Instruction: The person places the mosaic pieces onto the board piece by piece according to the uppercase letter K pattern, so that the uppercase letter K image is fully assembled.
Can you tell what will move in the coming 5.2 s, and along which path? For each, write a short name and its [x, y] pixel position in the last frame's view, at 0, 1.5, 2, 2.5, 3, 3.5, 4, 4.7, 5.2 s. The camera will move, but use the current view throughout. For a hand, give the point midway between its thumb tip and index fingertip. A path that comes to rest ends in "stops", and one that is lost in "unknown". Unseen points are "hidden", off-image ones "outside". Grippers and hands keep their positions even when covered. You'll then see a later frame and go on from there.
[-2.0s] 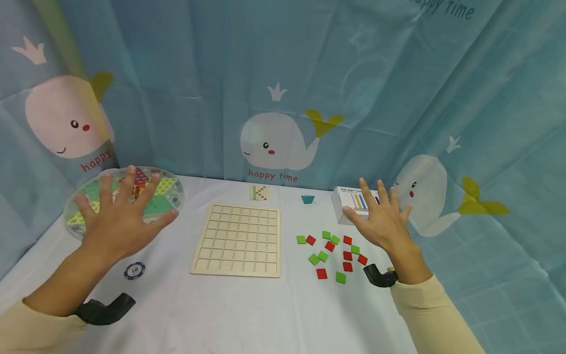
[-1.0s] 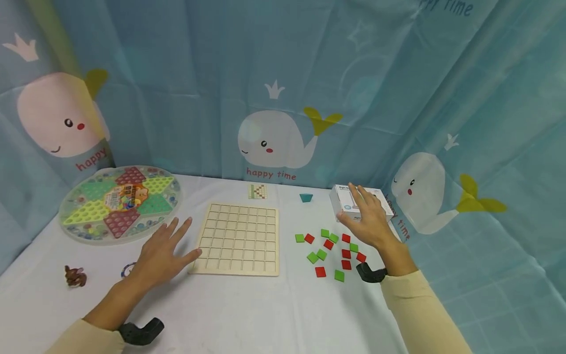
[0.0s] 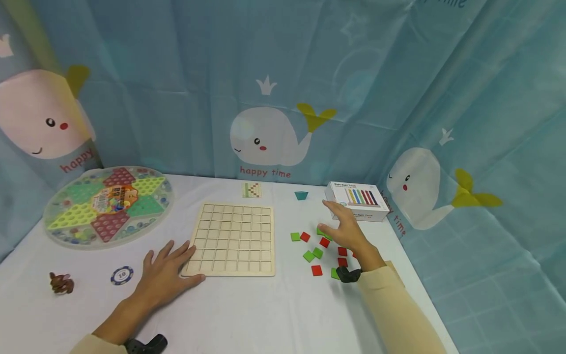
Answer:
green square mosaic tile: [295, 236] [295, 236] [295, 235] [297, 222] [289, 209] [277, 200] [259, 198] [235, 198] [226, 205]
right hand: [316, 214] [290, 236] [292, 239] [294, 226] [287, 213] [274, 203] [256, 200] [231, 202] [221, 208]

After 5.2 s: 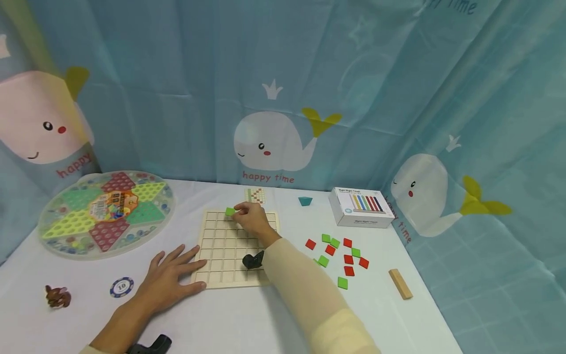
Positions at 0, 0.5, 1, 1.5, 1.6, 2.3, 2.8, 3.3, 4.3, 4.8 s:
right hand: [224, 214] [219, 215] [217, 216] [221, 213] [224, 211] [264, 208] [297, 218] [320, 222] [322, 238] [320, 238]

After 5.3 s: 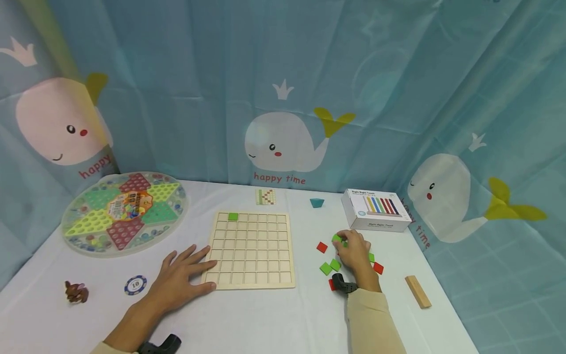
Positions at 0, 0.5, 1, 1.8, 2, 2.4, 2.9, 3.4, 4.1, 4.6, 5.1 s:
green square mosaic tile: [337, 238] [339, 230] [339, 221] [316, 208] [305, 205] [284, 203] [260, 205] [242, 210] [235, 219] [232, 223] [230, 225]
right hand: [331, 240] [333, 231] [333, 224] [309, 210] [299, 206] [277, 205] [252, 208] [234, 212] [225, 221] stops

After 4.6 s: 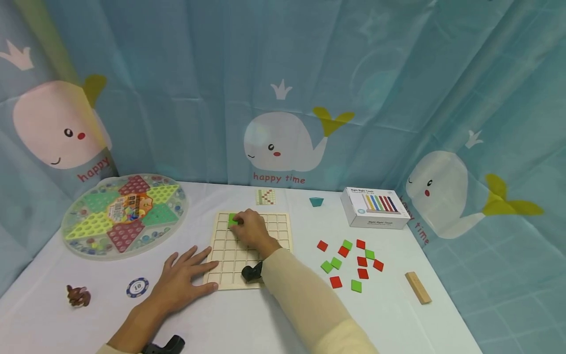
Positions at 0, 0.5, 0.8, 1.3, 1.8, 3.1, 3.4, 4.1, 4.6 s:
green square mosaic tile: [326, 266] [326, 266] [326, 266] [326, 266] [326, 266] [326, 265] [324, 264] [322, 255] [317, 243]
right hand: [224, 224] [224, 226] [227, 223] [244, 218] [280, 232] [320, 269] [317, 268] [316, 258] [310, 245]

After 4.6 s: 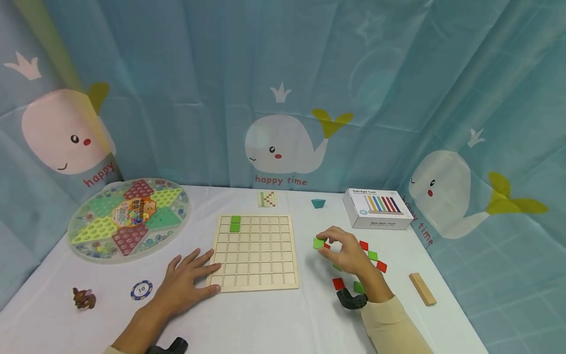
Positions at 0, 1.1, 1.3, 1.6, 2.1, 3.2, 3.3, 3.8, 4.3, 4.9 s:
green square mosaic tile: [318, 244] [280, 223] [269, 220] [252, 221] [239, 225] [233, 236] stops
right hand: [312, 246] [272, 225] [262, 223] [244, 224] [232, 227] [225, 237] [225, 238] [232, 234] [259, 241] [304, 255]

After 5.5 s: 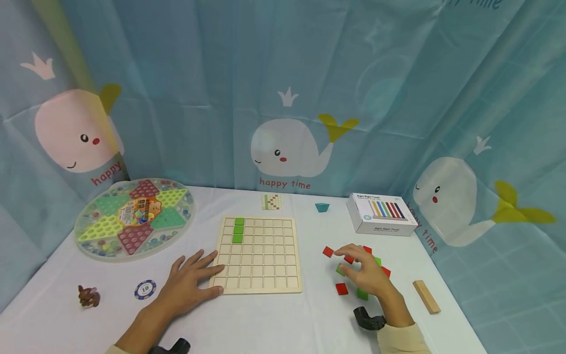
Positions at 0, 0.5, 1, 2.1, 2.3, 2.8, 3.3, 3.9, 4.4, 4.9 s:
green square mosaic tile: [341, 269] [341, 269] [339, 268] [325, 253] [317, 248] [281, 238] [255, 237] [239, 242] [236, 247] [236, 248]
right hand: [332, 263] [336, 270] [333, 272] [319, 255] [309, 251] [273, 241] [246, 239] [231, 245] [227, 249] [233, 248]

